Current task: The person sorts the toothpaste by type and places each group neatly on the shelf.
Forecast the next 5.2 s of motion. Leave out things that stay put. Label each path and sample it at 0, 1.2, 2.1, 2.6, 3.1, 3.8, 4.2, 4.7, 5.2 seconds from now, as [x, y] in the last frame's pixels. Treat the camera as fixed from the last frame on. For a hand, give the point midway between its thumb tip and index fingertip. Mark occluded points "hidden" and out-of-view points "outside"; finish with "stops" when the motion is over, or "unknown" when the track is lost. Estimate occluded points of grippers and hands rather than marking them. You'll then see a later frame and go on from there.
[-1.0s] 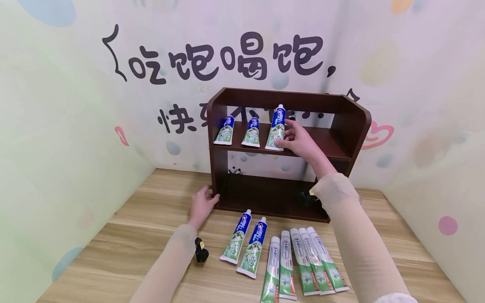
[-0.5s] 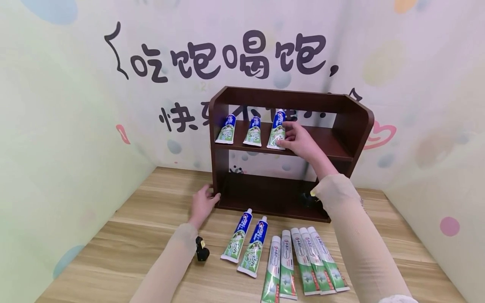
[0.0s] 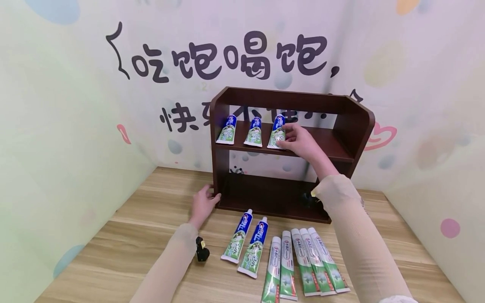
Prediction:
right hand: [279, 135] [278, 137] [279, 135] [279, 135] [279, 134] [279, 133] [279, 136] [267, 179] [261, 210]

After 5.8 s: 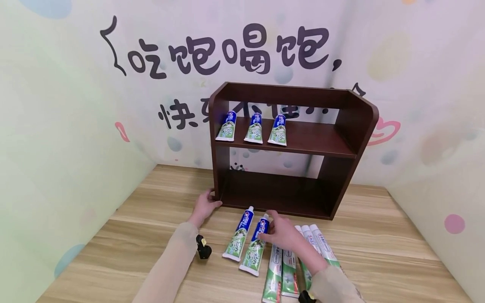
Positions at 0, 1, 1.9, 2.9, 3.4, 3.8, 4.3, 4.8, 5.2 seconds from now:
blue and green toothpaste tube: [255, 246] [253, 245] [254, 241] [254, 244] [257, 241] [263, 238] [276, 232] [285, 233] [292, 233]
right hand: [260, 223] [253, 225] [250, 221] [251, 225] [257, 221] [264, 216] [277, 211] [286, 211] [294, 211]

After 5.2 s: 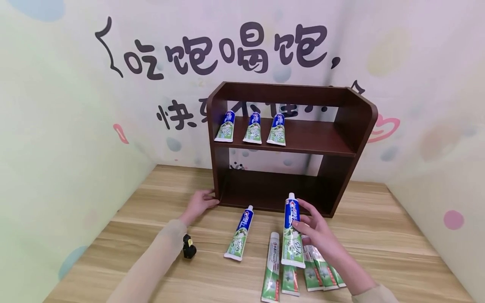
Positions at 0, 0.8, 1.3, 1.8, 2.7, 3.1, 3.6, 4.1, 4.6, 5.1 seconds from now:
blue and green toothpaste tube: [293, 232] [298, 230] [301, 228] [304, 225] [308, 206] [312, 184] [311, 169] [312, 158] [312, 141] [305, 127]
right hand: [294, 210] [300, 208] [304, 205] [307, 202] [311, 186] [315, 165] [316, 150] [314, 142] [313, 133] [306, 122]

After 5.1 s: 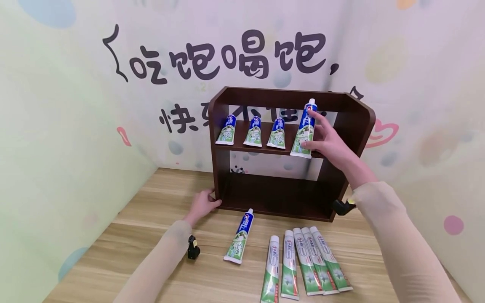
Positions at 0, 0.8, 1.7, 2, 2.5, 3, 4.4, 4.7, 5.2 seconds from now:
right hand: [305, 126] [302, 124] [299, 127] [299, 128] [298, 131] [297, 135] stops

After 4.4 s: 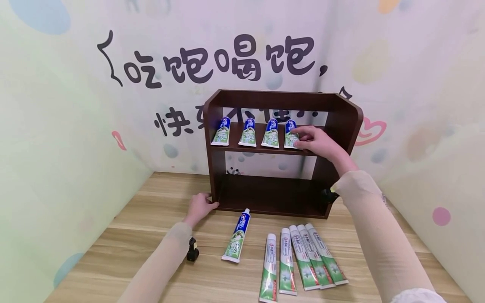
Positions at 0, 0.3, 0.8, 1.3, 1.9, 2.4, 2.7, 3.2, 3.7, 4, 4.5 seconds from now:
right hand: [292, 138] [292, 138] [292, 137] [293, 133] [277, 157] [264, 174] [258, 183] [250, 204] [243, 219] [238, 223] [235, 227]

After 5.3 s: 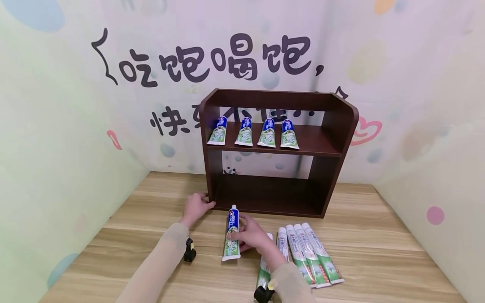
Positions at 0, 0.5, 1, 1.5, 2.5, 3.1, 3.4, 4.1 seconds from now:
blue and green toothpaste tube: [232, 234] [232, 226] [234, 220] [236, 216] [245, 206] [258, 193] [262, 189] [268, 186]
right hand: [233, 225] [233, 222] [236, 216] [239, 211] [247, 208] [259, 199] [264, 195] [270, 192]

